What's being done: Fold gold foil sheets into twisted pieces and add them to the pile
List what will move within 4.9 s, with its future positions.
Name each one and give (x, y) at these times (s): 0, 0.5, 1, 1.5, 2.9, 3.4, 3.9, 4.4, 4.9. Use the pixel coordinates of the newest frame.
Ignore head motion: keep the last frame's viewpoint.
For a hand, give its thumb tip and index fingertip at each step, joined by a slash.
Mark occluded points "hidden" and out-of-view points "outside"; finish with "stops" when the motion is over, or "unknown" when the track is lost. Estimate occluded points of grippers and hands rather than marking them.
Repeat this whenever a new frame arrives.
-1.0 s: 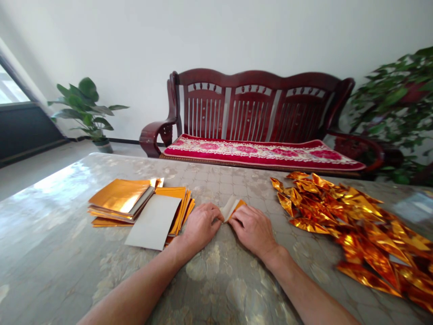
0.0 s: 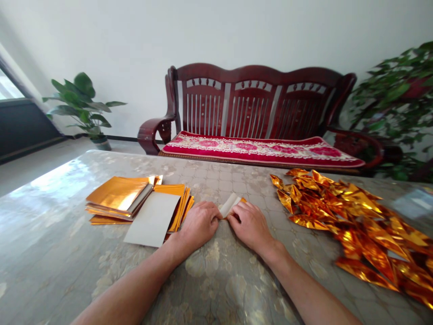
gold foil sheet: (231, 206) (231, 205) (231, 205) (231, 205) (230, 206) (230, 206) (230, 205) (228, 210) (232, 216)
left hand: (213, 218)/(222, 221) (212, 218)/(221, 221) (213, 220)/(221, 222) (215, 219)/(223, 220) (219, 228)/(221, 230) (223, 228)/(228, 226) (223, 229)/(230, 228) (232, 229)/(230, 232) (235, 233)/(238, 230)
right hand: (232, 214)/(233, 219) (230, 215)/(233, 219) (230, 214)/(233, 218) (230, 215)/(233, 219) (232, 212)/(236, 216) (231, 211)/(235, 215) (239, 207)/(238, 211) (242, 205)/(241, 205) (240, 207)/(238, 207)

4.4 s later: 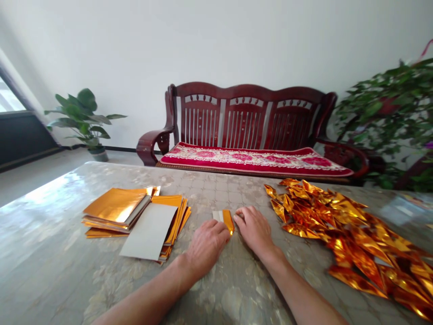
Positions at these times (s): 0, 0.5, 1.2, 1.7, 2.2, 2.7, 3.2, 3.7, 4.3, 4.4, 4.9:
gold foil sheet: (225, 220) (228, 226) (230, 230) (232, 230) (234, 241) (231, 241) stops
left hand: (229, 239)/(226, 242) (231, 244)/(234, 240) (235, 252)/(239, 245) (233, 251)/(236, 242) (232, 254)/(233, 236) (233, 254)/(230, 236) (232, 253)/(227, 238) (231, 254)/(225, 238) (231, 252)/(226, 235) stops
right hand: (237, 215)/(237, 215) (235, 217)/(234, 217) (235, 217)/(234, 221) (234, 225)/(232, 225) (235, 225)/(230, 226) (232, 226)/(229, 229) (231, 228)/(230, 233) (232, 229)/(229, 233) (233, 230)/(229, 233) stops

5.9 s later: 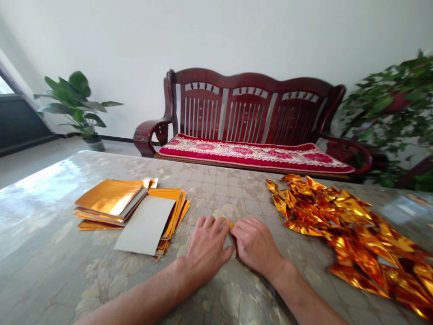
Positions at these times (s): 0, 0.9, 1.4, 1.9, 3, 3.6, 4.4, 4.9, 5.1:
gold foil sheet: (230, 233) (232, 236) (233, 239) (234, 238) (233, 232) (227, 225) stops
left hand: (230, 245)/(231, 226) (229, 244)/(230, 232) (229, 243)/(232, 233) (229, 242)/(233, 233) (231, 241)/(235, 226) (220, 241)/(222, 240) (219, 226)/(220, 228) (218, 225)/(216, 213) (217, 224)/(215, 216)
right hand: (238, 233)/(235, 239) (240, 227)/(233, 231) (239, 227)/(235, 233) (247, 240)/(237, 229) (240, 230)/(236, 234) (236, 232)/(236, 237) (235, 224)/(230, 212) stops

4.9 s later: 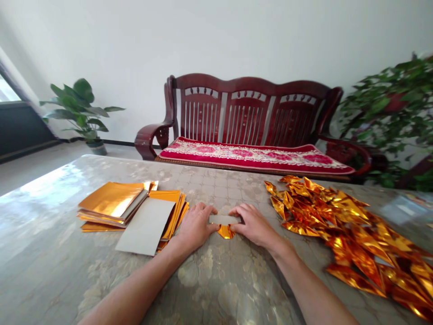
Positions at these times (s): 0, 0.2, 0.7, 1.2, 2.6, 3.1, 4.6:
gold foil sheet: (225, 226) (225, 226) (226, 227) (226, 231) (226, 235) (226, 227) (227, 223)
left hand: (216, 226)/(215, 214) (216, 225)/(214, 218) (217, 226)/(219, 224) (216, 225)/(218, 228) (219, 234)/(213, 229) (215, 226)/(217, 224) (217, 220)/(221, 221)
right hand: (233, 226)/(230, 216) (234, 225)/(230, 213) (233, 226)/(232, 222) (234, 223)/(234, 227) (235, 230)/(240, 231) (237, 225)/(236, 230) (235, 224)/(235, 223)

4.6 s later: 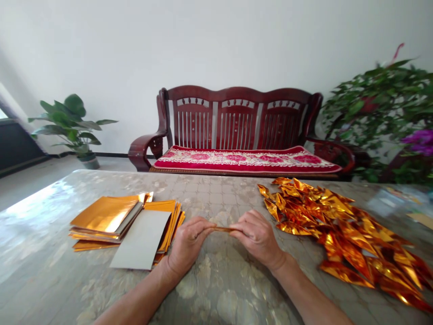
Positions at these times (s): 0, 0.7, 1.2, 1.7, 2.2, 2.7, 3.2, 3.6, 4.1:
gold foil sheet: (222, 229) (222, 226) (214, 215) (224, 221) (220, 235) (227, 238) (225, 238) (224, 241) (223, 236)
left hand: (213, 227)/(216, 228) (211, 226)/(214, 226) (210, 219)/(214, 219) (226, 235)/(227, 236) (218, 224)/(218, 223) (217, 218)/(219, 230) (223, 227)/(219, 233) stops
right hand: (230, 230)/(230, 229) (234, 224)/(234, 229) (232, 223)/(233, 224) (227, 219)/(227, 221) (224, 227)/(220, 227) (227, 225)/(222, 228) (223, 226)/(217, 228) (224, 228)/(215, 227) (224, 230)/(215, 216)

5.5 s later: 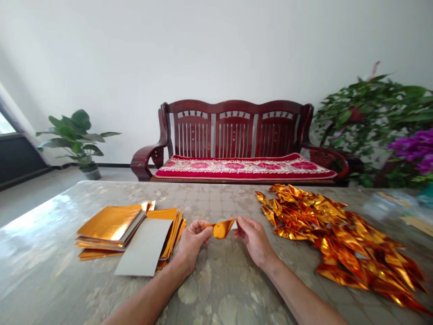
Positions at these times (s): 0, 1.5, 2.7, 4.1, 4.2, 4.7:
gold foil sheet: (222, 229) (224, 235) (223, 239) stops
left hand: (216, 228)/(211, 229) (214, 234)/(210, 233) (213, 239)/(216, 241) (214, 235)/(219, 242) (214, 236)/(219, 243) (214, 240)/(219, 245)
right hand: (238, 217)/(230, 220) (234, 233)/(230, 228) (234, 237)/(229, 239) (231, 241)/(223, 241) (231, 241)/(224, 244) (229, 241)/(226, 244)

